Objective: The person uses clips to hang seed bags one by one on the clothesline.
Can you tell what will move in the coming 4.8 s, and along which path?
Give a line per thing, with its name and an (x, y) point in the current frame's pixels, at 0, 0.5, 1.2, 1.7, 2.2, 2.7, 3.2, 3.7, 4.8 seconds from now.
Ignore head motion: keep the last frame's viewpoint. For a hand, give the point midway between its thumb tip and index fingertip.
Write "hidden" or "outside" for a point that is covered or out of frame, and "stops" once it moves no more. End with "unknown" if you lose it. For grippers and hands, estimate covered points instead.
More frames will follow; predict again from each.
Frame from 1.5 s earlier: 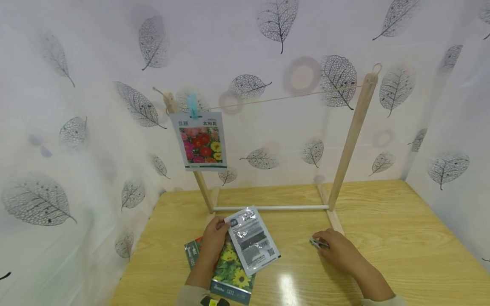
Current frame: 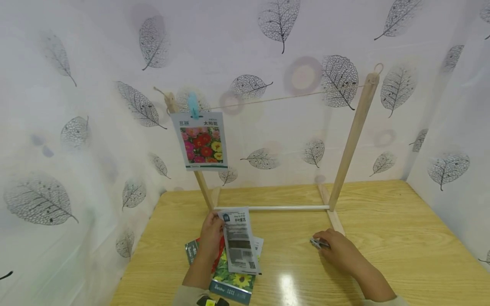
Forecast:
silver seed packet with printed text: (240, 241) (243, 235) (243, 232) (243, 231) (242, 230) (242, 229) (242, 226) (242, 223) (242, 216)
grey clothespin: (318, 243) (317, 240) (315, 233) (313, 229) (312, 228) (312, 225) (313, 221) (314, 216) (311, 202)
left hand: (225, 216) (225, 214) (224, 214) (223, 212) (223, 211) (222, 209) (222, 207) (221, 204) (223, 195)
right hand: (316, 245) (315, 240) (316, 236) (316, 234) (315, 231) (315, 228) (317, 221) (320, 216) (316, 204)

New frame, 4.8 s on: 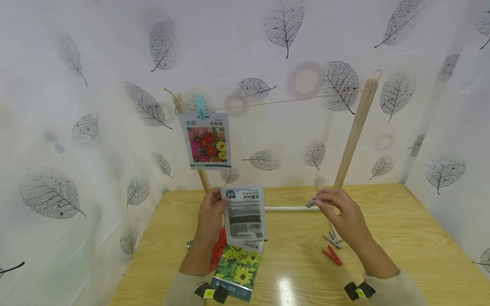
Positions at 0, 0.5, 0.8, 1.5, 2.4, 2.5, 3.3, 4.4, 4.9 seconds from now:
silver seed packet with printed text: (245, 214) (246, 210) (248, 205) (249, 199) (248, 194) (247, 193) (242, 188) (242, 176) (242, 170)
grey clothespin: (312, 202) (311, 196) (313, 190) (311, 180) (307, 171) (307, 170) (303, 161) (293, 143) (289, 136)
left hand: (226, 194) (227, 190) (228, 186) (228, 182) (226, 176) (225, 175) (221, 171) (219, 158) (219, 153)
right hand: (317, 204) (315, 198) (317, 192) (315, 181) (311, 171) (311, 171) (307, 160) (298, 141) (293, 131)

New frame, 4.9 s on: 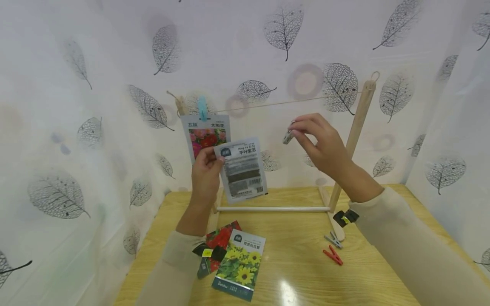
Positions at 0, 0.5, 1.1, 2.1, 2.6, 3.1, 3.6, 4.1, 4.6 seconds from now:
silver seed packet with printed text: (243, 171) (242, 166) (242, 161) (243, 155) (241, 149) (240, 146) stops
grey clothespin: (289, 137) (282, 130) (274, 121) (259, 105) (248, 100) (242, 99) (239, 98) (239, 102) (238, 107)
left hand: (220, 153) (220, 150) (221, 146) (222, 138) (219, 132) (218, 129) (217, 127) stops
right hand: (293, 131) (285, 124) (276, 113) (263, 98) (253, 93) (246, 92) (244, 87) (243, 92) (239, 98)

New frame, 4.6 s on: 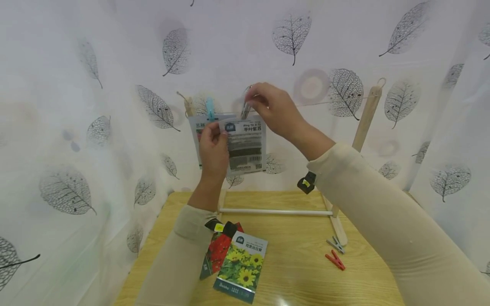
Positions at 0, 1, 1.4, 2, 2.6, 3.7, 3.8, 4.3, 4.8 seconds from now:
left hand: (224, 126) (223, 125) (223, 126) (222, 128) (221, 131) (222, 138) (222, 140) (224, 146) (223, 149)
right hand: (247, 101) (241, 106) (239, 106) (241, 107) (247, 105) (261, 118) (263, 120) (273, 128) (279, 134)

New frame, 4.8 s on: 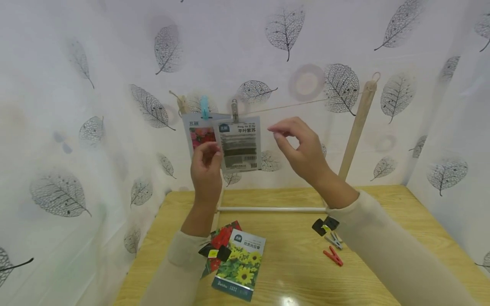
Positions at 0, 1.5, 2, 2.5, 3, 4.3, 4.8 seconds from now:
left hand: (217, 148) (216, 158) (216, 163) (214, 168) (214, 173) (218, 185) (220, 190)

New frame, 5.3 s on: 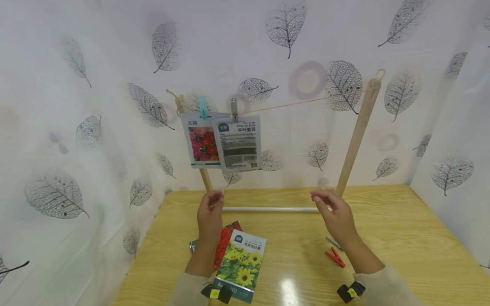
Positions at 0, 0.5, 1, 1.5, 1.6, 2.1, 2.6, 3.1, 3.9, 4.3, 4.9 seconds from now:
left hand: (221, 195) (221, 200) (220, 205) (220, 210) (219, 211) (217, 212) (218, 214) (217, 218) (219, 227) (220, 230) (222, 234)
right hand: (313, 197) (319, 204) (322, 211) (324, 218) (324, 219) (327, 220) (327, 223) (331, 223) (333, 230) (333, 236) (330, 241)

